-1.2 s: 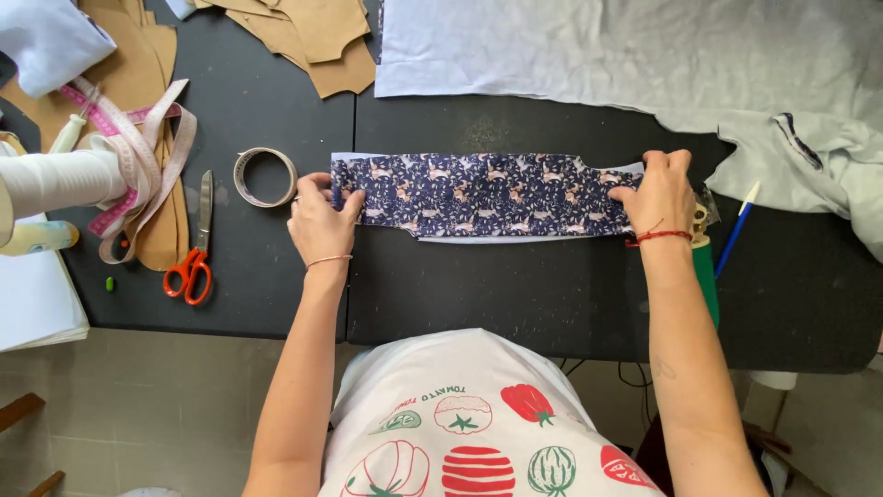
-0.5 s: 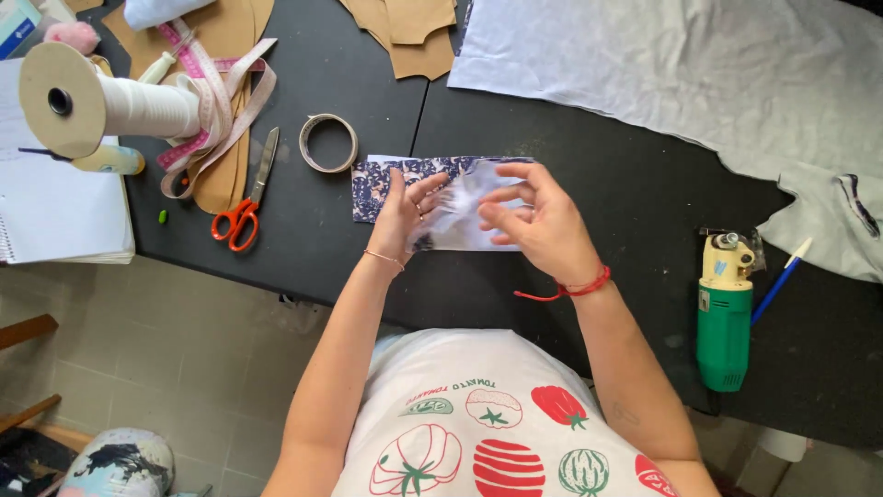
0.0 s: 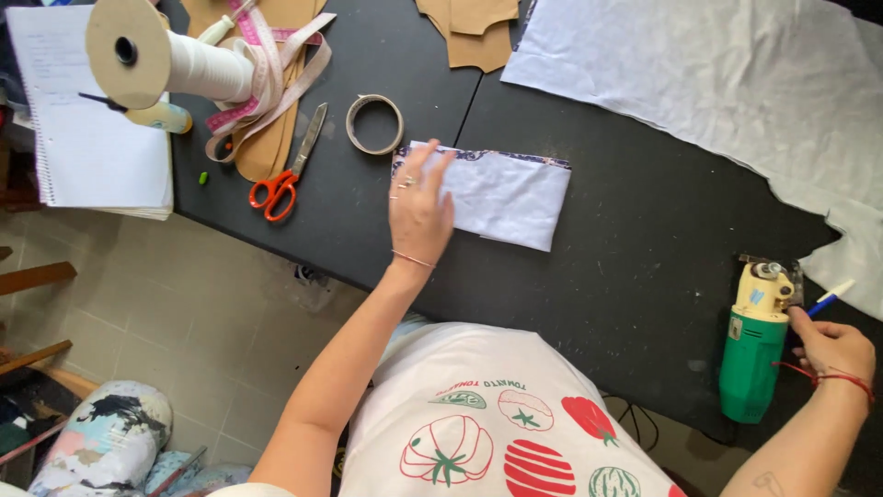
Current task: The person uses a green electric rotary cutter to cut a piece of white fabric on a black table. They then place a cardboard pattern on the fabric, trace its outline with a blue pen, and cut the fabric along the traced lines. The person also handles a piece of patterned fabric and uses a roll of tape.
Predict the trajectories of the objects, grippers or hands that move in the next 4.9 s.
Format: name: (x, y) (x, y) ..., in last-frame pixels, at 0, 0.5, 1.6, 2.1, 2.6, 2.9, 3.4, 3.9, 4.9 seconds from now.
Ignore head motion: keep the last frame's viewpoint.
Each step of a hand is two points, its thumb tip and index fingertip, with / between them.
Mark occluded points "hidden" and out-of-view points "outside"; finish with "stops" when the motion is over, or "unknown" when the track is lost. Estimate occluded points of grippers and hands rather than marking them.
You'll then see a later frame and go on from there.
navy patterned fabric pieces with pale backing: (486, 195) (480, 189) (480, 189) (480, 189) (480, 189) (480, 189) (480, 189) (480, 189) (455, 174)
roll of masking tape: (374, 124) (380, 114) (593, 299) (595, 296) (593, 286) (556, 246) (498, 228) (293, 135) (300, 145)
blue pen with white cap: (825, 301) (830, 309) (753, 322) (751, 318) (756, 332) (603, 330) (531, 287) (434, 192) (496, 236)
left hand: (448, 198)/(454, 158) (411, 107)/(379, 114) (585, 303)/(573, 311) (587, 300)/(574, 308) (583, 290)/(569, 297) (555, 257)/(546, 263) (499, 221)/(499, 220) (323, 149)/(323, 123) (490, 200)/(484, 157)
right hand: (791, 309)/(797, 334) (795, 328)/(793, 333) (650, 262)/(631, 302) (644, 258)/(629, 299) (669, 259)/(647, 285) (581, 254)/(584, 237) (514, 225)/(515, 225) (453, 188)/(451, 180) (471, 218)/(481, 209)

